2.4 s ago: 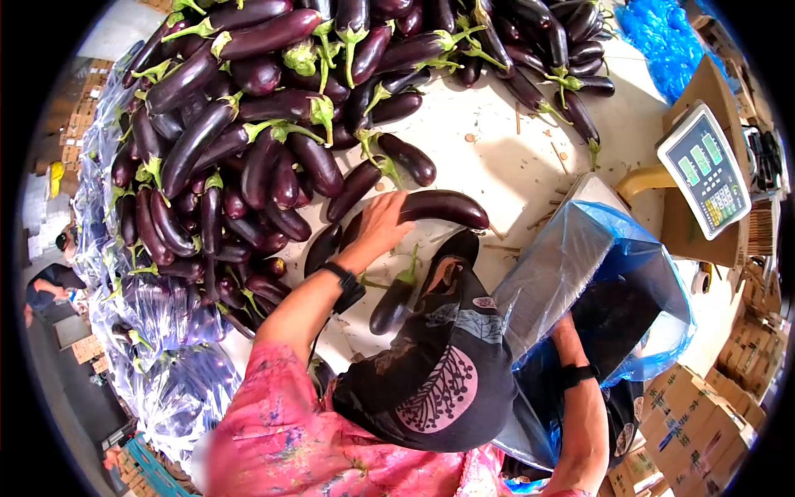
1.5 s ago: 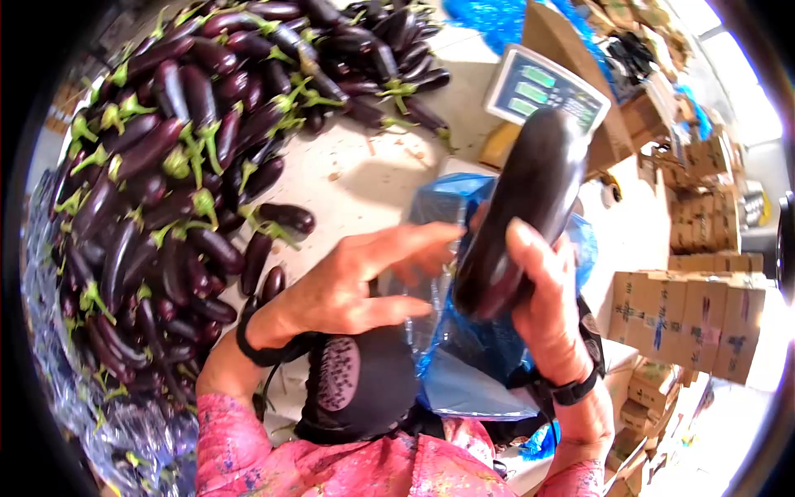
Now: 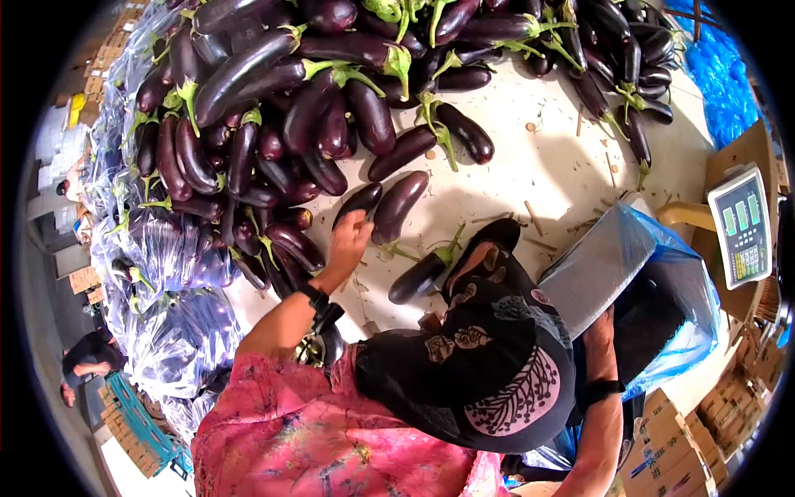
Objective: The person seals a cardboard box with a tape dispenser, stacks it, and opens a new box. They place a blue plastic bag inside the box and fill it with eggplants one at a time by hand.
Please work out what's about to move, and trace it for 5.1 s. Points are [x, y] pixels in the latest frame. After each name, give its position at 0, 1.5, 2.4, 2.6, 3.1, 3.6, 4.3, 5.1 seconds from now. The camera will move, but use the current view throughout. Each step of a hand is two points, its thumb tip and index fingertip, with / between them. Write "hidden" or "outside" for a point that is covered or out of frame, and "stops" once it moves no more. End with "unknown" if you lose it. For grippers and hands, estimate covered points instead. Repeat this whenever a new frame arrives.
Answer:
plump purple eggplant: [400, 206] [602, 316] [591, 312] [590, 310] [582, 317] [575, 317] hidden hidden
slender purple eggplant: [402, 152] [402, 152] [402, 152] [402, 152] [402, 152] [402, 152] [402, 152] [424, 147]
left hand: [371, 226]/[363, 211] [424, 235]/[427, 222] [451, 258]/[456, 247] [529, 232]/[548, 214] [589, 314]/[599, 322] [590, 314]/[595, 317] [642, 342]/[647, 342] [431, 155]/[428, 134]
right hand: [595, 288]/[593, 279] [628, 291]/[622, 290] [564, 346]/[573, 347] [569, 338]/[572, 340] [582, 351]/[579, 355] [563, 347]/[564, 344] [579, 324]/[582, 313] [581, 340]/[586, 331]

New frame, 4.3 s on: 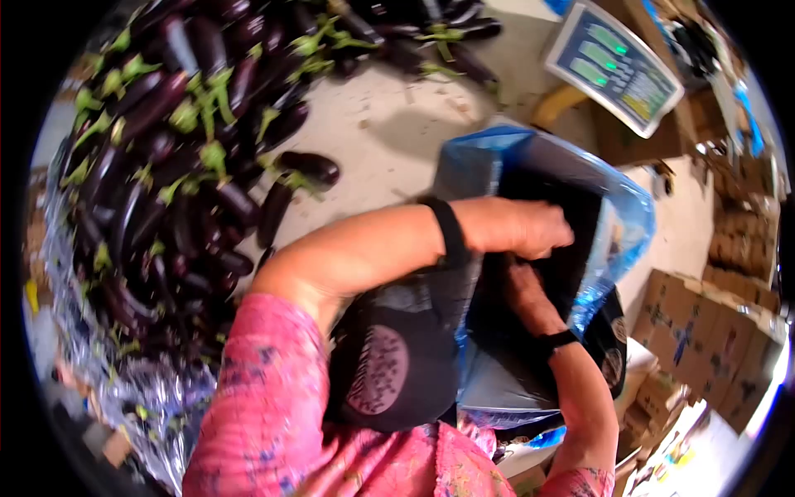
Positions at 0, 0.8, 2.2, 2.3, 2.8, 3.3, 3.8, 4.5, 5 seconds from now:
slender purple eggplant: [273, 214] [287, 196] hidden hidden hidden [488, 268] stops
curved scarred eggplant: hidden hidden [278, 293] [281, 292] [267, 205] [558, 320] [526, 275] [524, 263] [512, 275]
left hand: [544, 254]/[553, 249] [292, 202]/[280, 187] [281, 305]/[270, 285] [281, 307]/[272, 286] [280, 235]/[258, 172] [520, 251]/[584, 231] [384, 241]/[394, 223] [392, 217]/[404, 200] [337, 303]/[316, 279]
right hand: [499, 268]/[498, 255] [487, 285]/[489, 274] [488, 267]/[497, 258] [486, 266]/[500, 265] [485, 257]/[504, 260] [553, 318]/[558, 271] [509, 296]/[521, 271] [506, 275]/[525, 277] [498, 276]/[511, 272]

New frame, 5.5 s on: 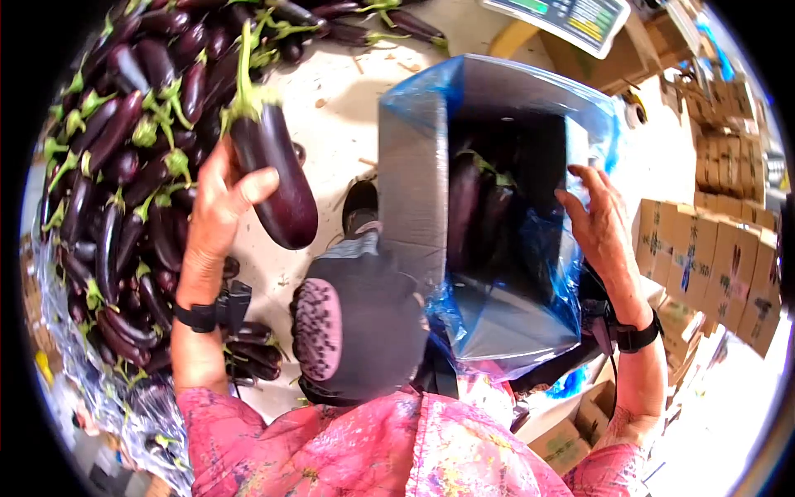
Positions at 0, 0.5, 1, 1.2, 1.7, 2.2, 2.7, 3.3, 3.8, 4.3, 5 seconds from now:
curved scarred eggplant: [496, 221] hidden hidden hidden hidden [483, 226] [537, 191] [546, 238] [544, 262] [588, 264] [627, 279]
dark eggplant with long straight stem: [273, 171] [577, 226] [553, 251] [536, 244] [537, 246] [534, 248] [537, 245] [521, 222] [510, 208] stops
left hand: [273, 174]/[273, 128] [572, 215]/[532, 160] [541, 245]/[523, 184] [534, 234]/[509, 178] [515, 192]/[517, 173] [498, 220]/[495, 198] [540, 178]/[529, 151] [525, 187]/[549, 143] [563, 199]/[567, 167] [607, 185]/[600, 183] [635, 167]/[624, 153]
right hand: [562, 195]/[574, 171] [559, 207]/[585, 178] [562, 204]/[579, 183] [568, 200]/[580, 192] [562, 203]/[572, 186] [533, 200]/[539, 193] [543, 215]/[550, 214] [550, 192]/[520, 204] [505, 287]/[538, 247] [568, 278]/[536, 242] [612, 267]/[571, 227]

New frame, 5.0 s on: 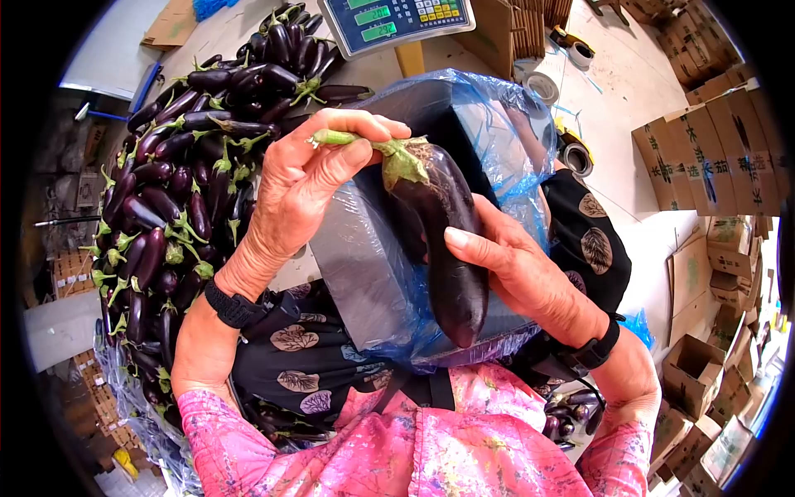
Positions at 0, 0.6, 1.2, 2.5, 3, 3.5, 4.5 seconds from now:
curved scarred eggplant: [447, 236] [552, 211] [593, 405] hidden hidden hidden hidden
purple eggplant with bent stem: [282, 240] [282, 240] [282, 240] [282, 240] [283, 233] [228, 231] [244, 235]
left hand: [361, 144]/[383, 131] [364, 139]/[392, 112] [343, 128]/[354, 119] [311, 292]/[314, 286] [288, 228]/[295, 229] [216, 243]/[252, 205] [194, 234]/[223, 185]
right hand: [451, 230]/[432, 211] [569, 256]/[543, 170] [595, 416]/[597, 413] [409, 267]/[431, 229] [411, 257]/[430, 229] [314, 224]/[317, 207] [289, 277]/[298, 221]

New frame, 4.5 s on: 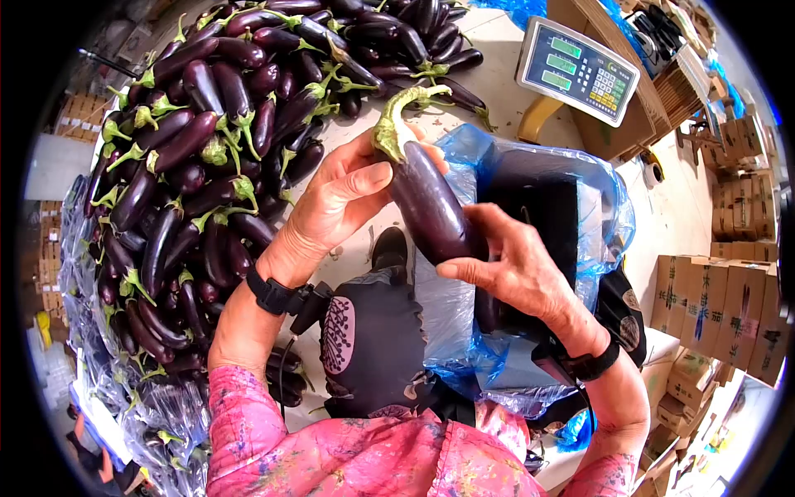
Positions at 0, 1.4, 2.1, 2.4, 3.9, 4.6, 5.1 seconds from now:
purple eggplant with bent stem: [431, 205] [509, 281] hidden hidden hidden hidden hidden
glossy dark eggplant with large green cap: [193, 311] [193, 311] [193, 311] [193, 311] [193, 311] [192, 299] [232, 295]
small dark eggplant: hidden hidden hidden hidden [322, 388] [339, 420] [339, 420]
left hand: [384, 166]/[423, 131] [451, 207]/[453, 169] [447, 162]/[454, 159] [390, 177]/[396, 180] [334, 404]/[325, 387] [203, 307]/[181, 305] [235, 324]/[231, 269]
right hand: [441, 271]/[460, 216] [507, 285]/[523, 281] [497, 276]/[509, 270] [504, 246]/[506, 246] [505, 290]/[504, 276] [513, 291]/[511, 278] [481, 222]/[482, 208]

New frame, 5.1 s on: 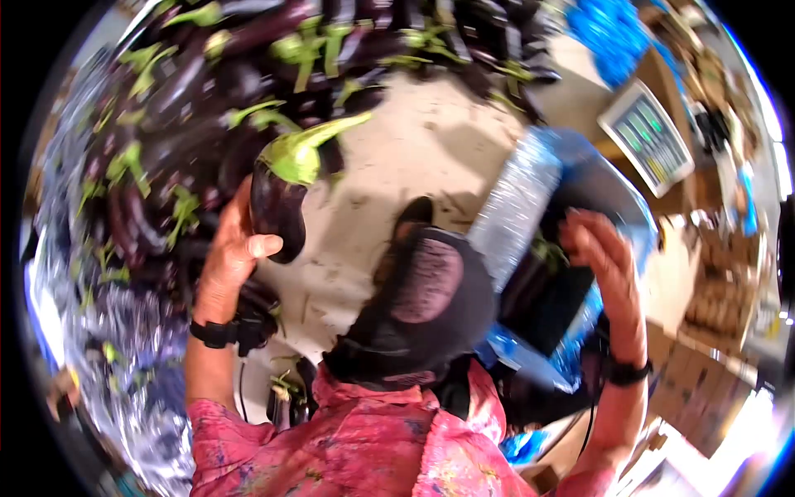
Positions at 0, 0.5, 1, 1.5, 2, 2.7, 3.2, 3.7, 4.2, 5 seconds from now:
glossy dark eggplant with large green cap: [280, 205] [591, 240] [562, 229] [551, 237] [616, 251] [573, 240] [563, 235] hidden hidden [563, 225]
thick reddish-purple eggplant: [249, 290] [249, 290] [249, 290] [249, 290] [249, 290] [249, 290] [249, 290] [249, 290] [263, 308] [589, 135]
left hand: [276, 242]/[285, 174] [529, 193]/[563, 163] [466, 182]/[470, 169] [395, 235]/[398, 223] [587, 245]/[634, 219] [559, 230]/[588, 223] [555, 228]/[575, 215] [347, 139]/[354, 132] [273, 281]/[252, 298] [570, 49]/[575, 109]
right hand: [583, 230]/[572, 217] [615, 280]/[600, 247] [570, 259]/[570, 235] [551, 233]/[561, 227] [639, 271]/[621, 261] [567, 284]/[560, 291] [564, 280]/[587, 258] [560, 270]/[569, 252] [534, 291]/[528, 269] [607, 269]/[633, 251]

